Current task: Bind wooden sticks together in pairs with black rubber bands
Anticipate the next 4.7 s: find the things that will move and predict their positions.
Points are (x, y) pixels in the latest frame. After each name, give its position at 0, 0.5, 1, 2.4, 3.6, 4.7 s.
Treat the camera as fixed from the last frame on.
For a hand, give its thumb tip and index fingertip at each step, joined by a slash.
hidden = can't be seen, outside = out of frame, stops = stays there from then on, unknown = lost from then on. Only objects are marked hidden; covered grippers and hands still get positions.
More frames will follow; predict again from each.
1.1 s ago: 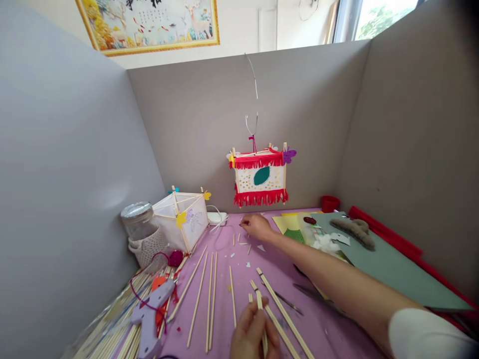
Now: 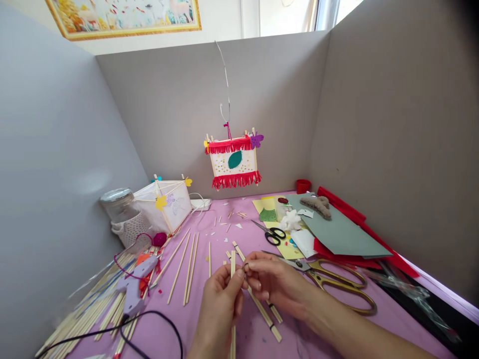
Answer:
pair of wooden sticks: (233, 299) (233, 302) (240, 301) (244, 293) (235, 283) (253, 299)
black rubber band: (245, 267) (248, 262) (248, 258) (251, 270) (239, 265) (258, 293)
left hand: (250, 267)/(245, 280) (243, 263)/(246, 266) (250, 267)/(255, 291) (250, 271)/(251, 271) (242, 269)/(240, 268) (257, 296)/(257, 297)
right hand: (249, 265)/(250, 267) (254, 252)/(253, 260) (251, 264)/(243, 254) (259, 268)/(265, 270) (245, 272)/(249, 275) (260, 283)/(266, 286)

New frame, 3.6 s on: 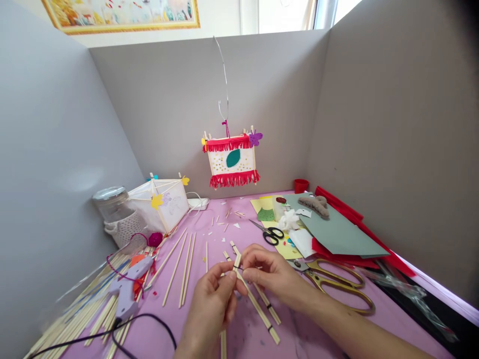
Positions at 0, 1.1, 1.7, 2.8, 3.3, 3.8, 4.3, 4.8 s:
pair of wooden sticks: (233, 284) (251, 301) (234, 287) (234, 281) (230, 288) (244, 288) (240, 285) (237, 282)
black rubber band: (237, 266) (256, 295) (238, 271) (238, 267) (236, 262) (248, 281) (244, 274) (241, 268)
left hand: (240, 270)/(238, 269) (255, 298)/(255, 299) (241, 272)/(241, 271) (243, 272)/(239, 264) (241, 270)/(237, 261) (247, 284)/(249, 281) (244, 281)/(248, 275) (246, 272)/(242, 279)
right hand: (243, 273)/(247, 277) (258, 284)/(264, 287) (247, 273)/(243, 278) (249, 274)/(250, 282) (251, 260)/(255, 270) (251, 265)/(257, 271) (247, 280)/(245, 289) (242, 264)/(246, 276)

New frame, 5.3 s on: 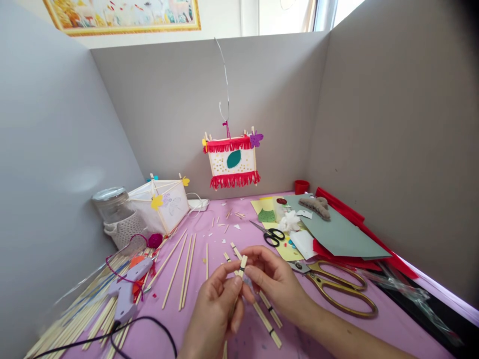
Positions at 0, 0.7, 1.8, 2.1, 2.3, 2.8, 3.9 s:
pair of wooden sticks: (239, 281) (245, 301) (246, 316) (249, 314) (249, 310) (241, 276) (228, 279)
pair of wooden sticks: (225, 349) (225, 349) (227, 313) (238, 305) (244, 308) (238, 271) (219, 274)
black rubber band: (242, 269) (229, 354) hidden hidden hidden (224, 294) (224, 250)
left hand: (247, 274)/(246, 268) (246, 288)/(250, 305) (223, 304)/(225, 304) (242, 290)/(241, 304) (250, 294)/(251, 309) (225, 265)/(230, 260) (229, 271)/(235, 267)
right hand: (245, 267)/(242, 259) (260, 244)/(265, 252) (249, 261)/(249, 264) (251, 256)/(249, 259) (252, 254)/(249, 257) (268, 231)/(272, 236) (234, 306)/(236, 318)

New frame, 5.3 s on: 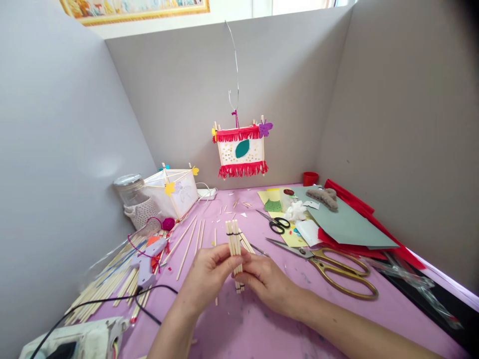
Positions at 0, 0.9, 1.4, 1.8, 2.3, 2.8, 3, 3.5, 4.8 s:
pair of wooden sticks: (238, 255) (236, 230) stops
pair of wooden sticks: (233, 255) (232, 230) stops
black rubber band: (236, 233) (234, 210) (235, 208) (234, 207) (233, 210) stops
left hand: (243, 255)/(251, 250) (237, 238)/(239, 239) (237, 259)/(236, 262) (237, 259)/(236, 263) (238, 259)/(236, 263) (236, 256)/(235, 257) (239, 262)/(236, 264) stops
right hand: (238, 271)/(238, 282) (235, 245)/(236, 253) (236, 246)/(243, 255) stops

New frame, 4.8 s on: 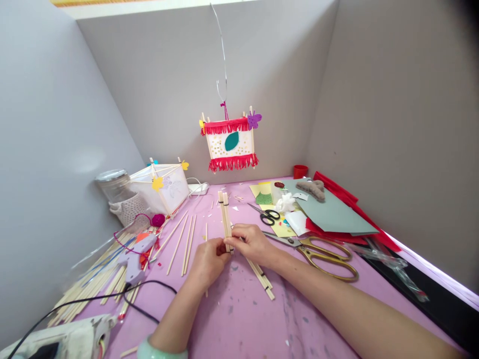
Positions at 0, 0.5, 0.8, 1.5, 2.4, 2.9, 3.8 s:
pair of wooden sticks: (228, 221) (232, 219) (238, 215) (243, 208) (244, 222) (244, 208) (242, 204)
pair of wooden sticks: (225, 221) (227, 219) (234, 215) (239, 209) (240, 222) (239, 208) (225, 203)
black rubber band: (226, 204) (230, 194) (240, 185) (247, 178) (246, 195) (248, 181) (246, 176)
left hand: (229, 254)/(229, 255) (232, 254)/(232, 256) (242, 253)/(242, 257) (243, 248)/(242, 238) (243, 247)/(244, 251) (245, 250)/(244, 252) (241, 242)/(240, 248)
right hand: (225, 239)/(236, 249) (228, 236)/(238, 245) (232, 229)/(239, 240) (235, 224)/(237, 233) (240, 220)/(237, 228) (236, 227)/(246, 240) (231, 235)/(233, 238)

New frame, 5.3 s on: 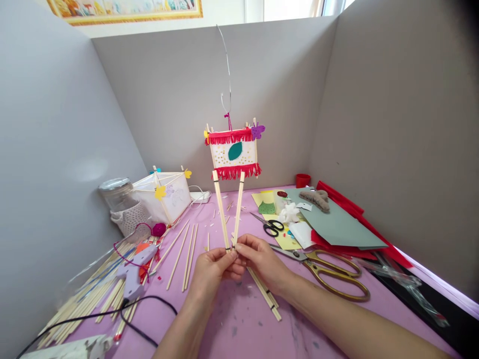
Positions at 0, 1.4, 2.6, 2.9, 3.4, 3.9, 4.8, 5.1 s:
pair of wooden sticks: (238, 212) (255, 216) (234, 216) (249, 217) (235, 239) (232, 247) (234, 243) (228, 244)
pair of wooden sticks: (222, 212) (244, 213) (220, 216) (233, 219) (226, 237) (226, 247) (229, 243) (223, 244)
black rubber band: (242, 182) (268, 188) (233, 186) (257, 180) (232, 213) (228, 223) (231, 223) (221, 222)
left hand: (242, 250)/(241, 259) (244, 253)/(246, 259) (241, 253)/(240, 262) (246, 259)/(244, 271) (230, 252)/(230, 239) (232, 230)/(238, 232) (234, 232)/(240, 235) (228, 232)/(233, 235)
right hand: (236, 248)/(240, 251) (241, 258)/(240, 251) (241, 247)/(239, 255) (238, 245)/(236, 250) (232, 261)/(234, 272) (230, 267)/(233, 277) (230, 265)/(236, 273) (245, 256)/(252, 259)

